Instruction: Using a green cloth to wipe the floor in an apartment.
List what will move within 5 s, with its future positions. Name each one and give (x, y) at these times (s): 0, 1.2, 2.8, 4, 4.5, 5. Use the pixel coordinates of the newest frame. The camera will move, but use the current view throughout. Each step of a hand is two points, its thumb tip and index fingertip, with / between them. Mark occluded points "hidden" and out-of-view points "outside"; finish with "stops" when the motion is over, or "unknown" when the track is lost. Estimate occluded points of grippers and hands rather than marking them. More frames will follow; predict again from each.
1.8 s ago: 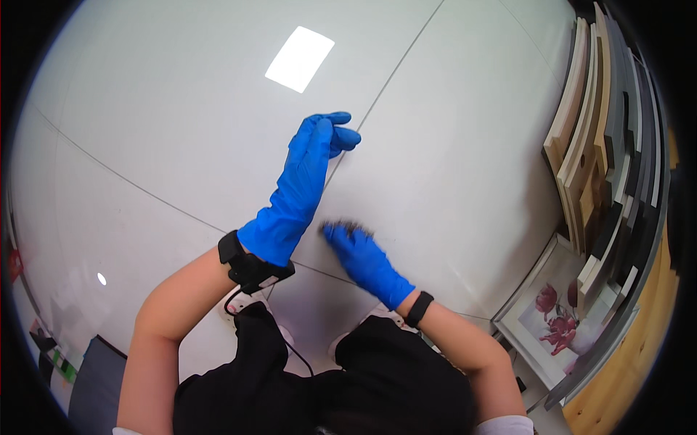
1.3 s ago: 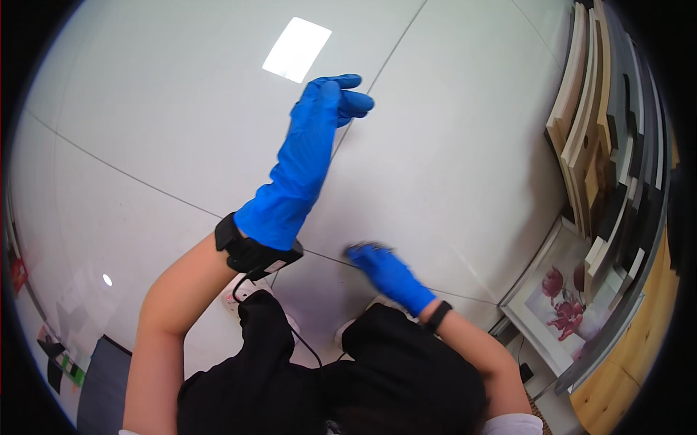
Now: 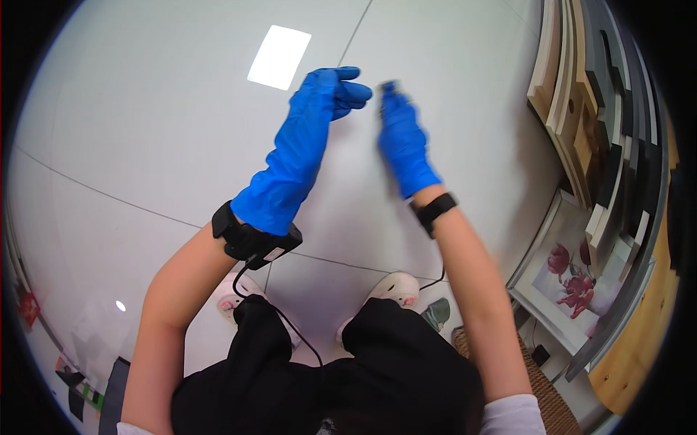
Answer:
steel wool scrubber: (388, 96) (360, 185) (394, 184) (385, 220) (394, 258) (365, 252)
left hand: (329, 80)/(357, 75) (205, 106)/(240, 88) (326, 137)/(353, 122) (320, 145)/(350, 130) (362, 104)/(383, 108) (363, 118)/(383, 117)
right hand: (390, 119)/(387, 94) (373, 206)/(359, 185) (384, 212)/(363, 193) (382, 249)/(365, 232) (389, 275)/(372, 267) (367, 271)/(350, 263)

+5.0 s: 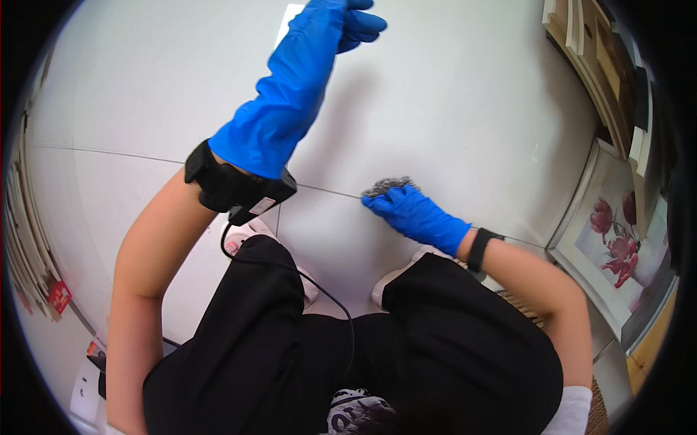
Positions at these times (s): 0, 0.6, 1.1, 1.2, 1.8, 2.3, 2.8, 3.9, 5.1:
steel wool scrubber: (389, 189) (434, 169) (355, 214) (358, 200) (346, 213) (396, 88) (381, 46) (375, 202) (553, 136)
left hand: outside/(373, 5) (323, 9)/(352, 17) (342, 14)/(375, 15) (338, 22)/(371, 25) (320, 34)/(351, 42) (322, 33)/(352, 43) (296, 21)/(333, 24) (366, 37)/(387, 44) (381, 45)/(393, 53)
right hand: (392, 212)/(372, 202) (437, 191)/(420, 170) (361, 229)/(338, 212) (374, 213)/(348, 197) (356, 222)/(332, 217) (403, 112)/(379, 92) (392, 63)/(367, 42) (392, 208)/(371, 201) (551, 139)/(552, 124)

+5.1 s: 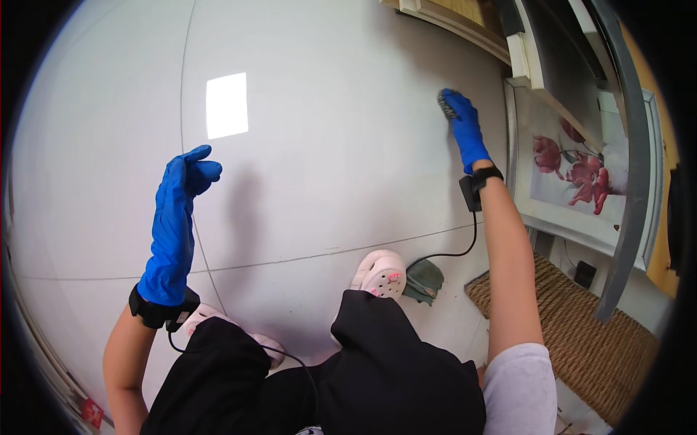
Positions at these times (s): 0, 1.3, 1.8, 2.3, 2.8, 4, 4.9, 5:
steel wool scrubber: (448, 104) (482, 215) (462, 164) (488, 240) (478, 249) stops
green cloth: (423, 281) (423, 281) (423, 281) (423, 281) (421, 281) (286, 245) (254, 26) (251, 27)
left hand: (180, 166)/(207, 153) (309, 181)/(323, 183) (289, 197)/(302, 196) (315, 208)/(325, 208) (318, 212)/(329, 214) (293, 220)/(311, 233) (166, 232)/(198, 240) (159, 233)/(191, 239)
right hand: (446, 108)/(440, 93) (471, 226)/(477, 216) (460, 175)/(461, 152) (482, 247)/(490, 234) (414, 290)/(432, 261) (304, 241)/(309, 186) (269, 21)/(261, 3) (268, 29)/(256, 12)

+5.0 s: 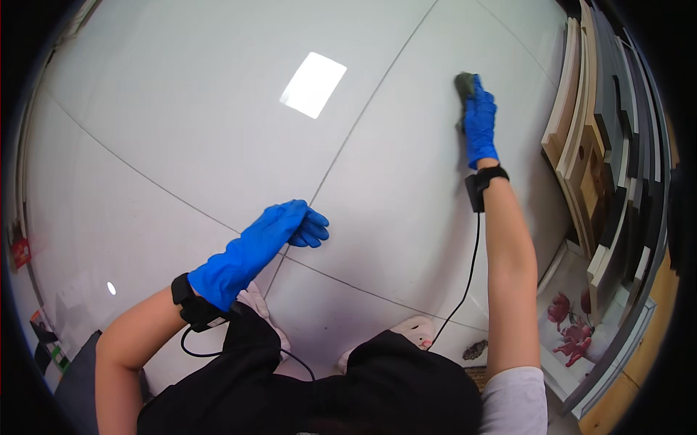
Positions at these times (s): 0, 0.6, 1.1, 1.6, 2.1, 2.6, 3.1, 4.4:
green cloth: (465, 89) (456, 150) (440, 147) (394, 283) (476, 202) (373, 306) (402, 266) (442, 273)
left hand: (303, 202)/(323, 227) (288, 184)/(314, 207) (318, 169)/(339, 196) (338, 172)/(355, 201) (358, 171)/(374, 202) (354, 147)/(380, 178) (363, 161)/(386, 190) (364, 229)/(351, 251)
right hand: (468, 98)/(470, 77) (466, 163)/(459, 143) (453, 153)/(442, 145) (400, 277)/(381, 271) (482, 209)/(482, 194) (372, 296)/(381, 301) (414, 251)/(409, 246) (434, 258)/(427, 252)

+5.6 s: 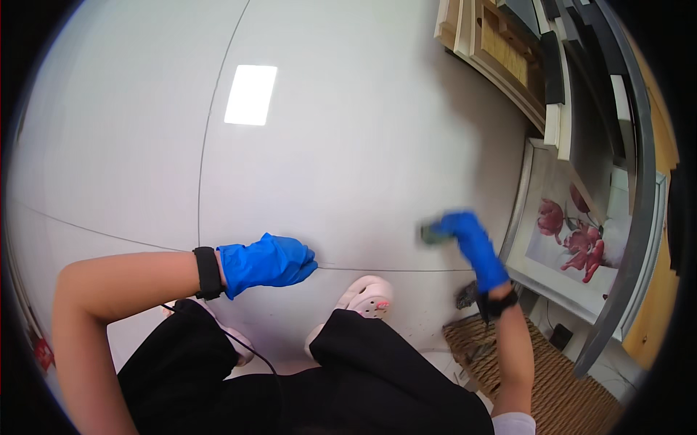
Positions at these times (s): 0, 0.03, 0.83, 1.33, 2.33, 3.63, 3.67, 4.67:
green cloth: (436, 233) (435, 202) (425, 282) (420, 54) (455, 277) (445, 158) (442, 170) (494, 193)
left hand: (311, 266)/(296, 266) (313, 267)/(298, 267) (353, 254)/(343, 254) (346, 258)/(335, 259) (339, 272)/(336, 272) (356, 263)/(348, 263) (354, 262)/(346, 263) (354, 254)/(349, 260)
right hand: (450, 234)/(441, 228) (454, 204)/(446, 194) (426, 281)/(416, 282) (434, 51)/(424, 45) (465, 275)/(460, 275) (461, 154)/(452, 151) (457, 167)/(450, 165) (499, 192)/(494, 189)

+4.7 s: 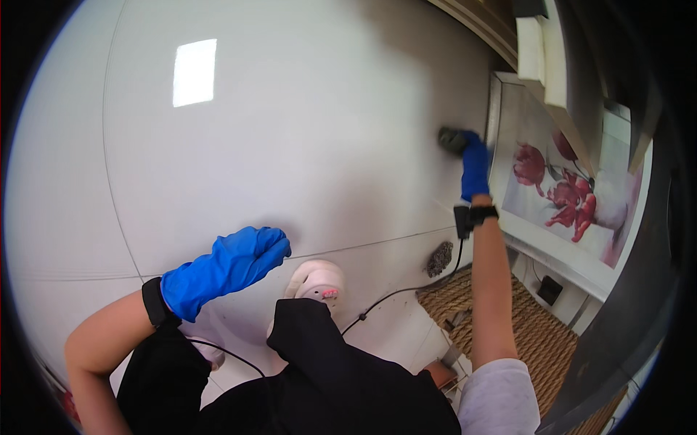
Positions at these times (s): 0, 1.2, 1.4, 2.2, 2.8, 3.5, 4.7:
steel wool scrubber: (439, 259) (439, 259) (434, 261) (418, 264) hidden hidden hidden
green cloth: (453, 140) (426, 284) (426, 272) hidden hidden hidden (511, 390)
left hand: (280, 248)/(278, 254) (221, 319)/(215, 315) (238, 313)/(238, 308) (237, 313)/(241, 309) (280, 295)/(278, 284) unknown
right hand: (459, 138)/(451, 135) (438, 273)/(448, 268) (433, 264)/(435, 262) (385, 278)/(393, 270) (400, 293)/(405, 288) outside/(565, 409) (520, 394)/(521, 368)

